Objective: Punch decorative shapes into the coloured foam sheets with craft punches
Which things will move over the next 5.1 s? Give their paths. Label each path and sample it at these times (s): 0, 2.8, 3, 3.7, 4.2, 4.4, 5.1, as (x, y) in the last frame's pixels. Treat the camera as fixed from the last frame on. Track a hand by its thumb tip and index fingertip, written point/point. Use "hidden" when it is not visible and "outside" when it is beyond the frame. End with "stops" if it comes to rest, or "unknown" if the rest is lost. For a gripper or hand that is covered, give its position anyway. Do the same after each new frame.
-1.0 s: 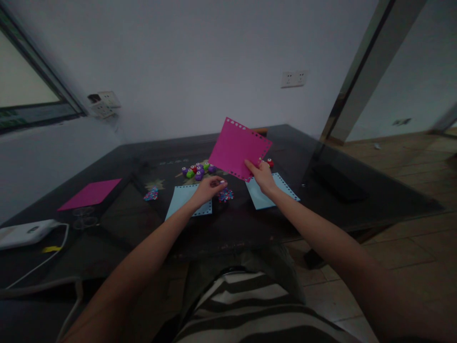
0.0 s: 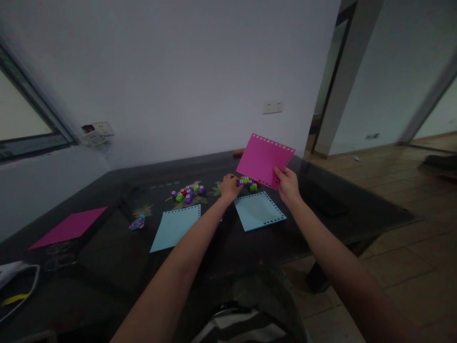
pink foam sheet with punched edges: (264, 160) (246, 179) (244, 185) (256, 185) (259, 204) (259, 207) (259, 209)
right hand: (274, 167)/(274, 166) (259, 178)/(258, 177) (256, 182)/(255, 181) (266, 181)/(268, 175) (266, 196)/(264, 189) stops

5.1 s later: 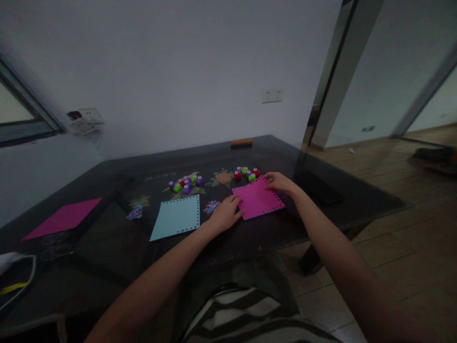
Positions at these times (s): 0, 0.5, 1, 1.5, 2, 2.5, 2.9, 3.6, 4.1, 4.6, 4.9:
left hand: (244, 211)/(245, 201) (254, 219)/(254, 207) (253, 219)/(255, 209) (251, 218)/(255, 209) (251, 218)/(254, 209) (251, 217)/(254, 209) (252, 218)/(254, 209) (178, 193)/(180, 192) (178, 211)/(177, 200) stops
right hand: (265, 189)/(262, 181) (252, 183)/(249, 184) (247, 187)/(245, 187) (247, 188)/(245, 186) (264, 173)/(259, 174) (265, 179)/(262, 179) (264, 179)/(262, 179) (232, 181)/(229, 182) (189, 210)/(192, 196) stops

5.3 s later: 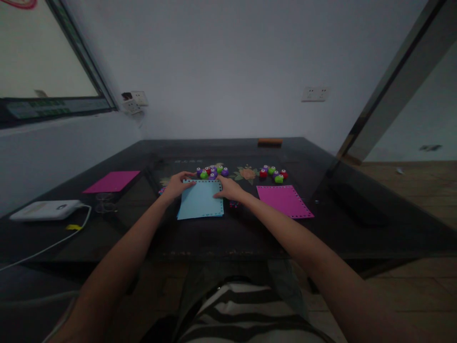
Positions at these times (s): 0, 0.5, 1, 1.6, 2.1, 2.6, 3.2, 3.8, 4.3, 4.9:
light blue foam sheet with punched edges: (201, 199) (203, 194) (212, 180) (211, 179) (211, 177) (196, 164) (181, 161) (181, 161) (192, 163) (216, 165)
purple craft punch: (212, 176) (212, 176) (212, 176) (212, 176) (212, 176) (212, 176) (212, 176) (213, 175) (234, 176) (238, 187)
left hand: (196, 183)/(194, 176) (195, 176)/(193, 171) (206, 190)/(208, 184) (209, 197)/(207, 199) (207, 196)/(205, 199) (203, 182)/(202, 185) (195, 176)/(195, 175) (195, 175)/(196, 176) (206, 176)/(207, 178) (225, 184)/(226, 185)
right hand: (215, 197)/(215, 181) (217, 181)/(216, 179) (225, 168)/(227, 167) (225, 166)/(228, 166) (226, 164)/(229, 166) (229, 161)/(229, 169) unknown

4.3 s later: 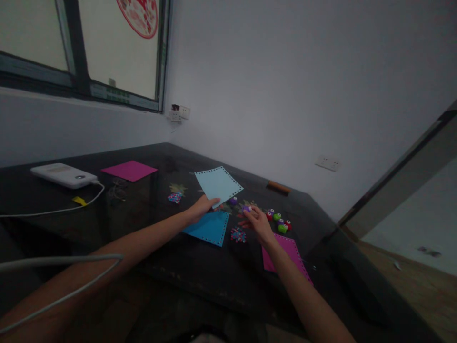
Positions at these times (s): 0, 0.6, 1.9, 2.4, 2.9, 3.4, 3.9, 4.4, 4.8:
light blue foam sheet with punched edges: (218, 185) (239, 194) (240, 192) (216, 172) (212, 169) (218, 172) (225, 180) (218, 184) (222, 183)
purple craft punch: (247, 210) (249, 223) (248, 220) (231, 204) hidden hidden hidden hidden hidden
left hand: (222, 200)/(221, 202) (237, 215)/(237, 216) (238, 214)/(236, 218) (219, 192)/(218, 193) (217, 190)/(216, 191) (223, 192)/(222, 196) (228, 201)/(228, 202) (222, 202)/(223, 207) (229, 203)/(228, 201)
right hand: (243, 210)/(246, 209) (251, 221)/(252, 218) (243, 222)/(247, 216) (229, 206)/(229, 203) (223, 197)/(227, 195) (225, 196)/(229, 196) (235, 210)/(239, 210) (230, 205)/(233, 206) (238, 211)/(239, 206)

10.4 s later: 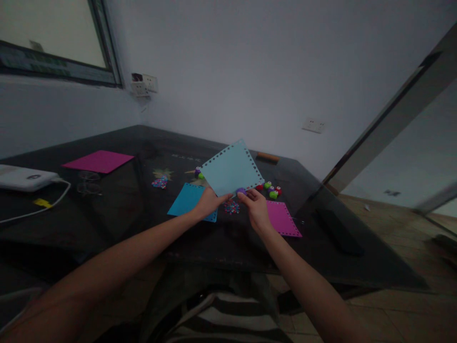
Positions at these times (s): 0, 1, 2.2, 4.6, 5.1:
light blue foam sheet with punched edges: (231, 170) (229, 173) (222, 165) (225, 171) (226, 172)
purple craft punch: (241, 191) (241, 193) (237, 195) (267, 184) hidden
left hand: (231, 193)/(230, 181) (231, 193)/(230, 183) (225, 187)/(225, 184) (227, 192)/(225, 185) (226, 192)/(224, 184)
right hand: (238, 194)/(242, 193) (238, 194)/(241, 194) (240, 190)/(236, 194) (263, 186)/(265, 183) (256, 190)/(255, 187)

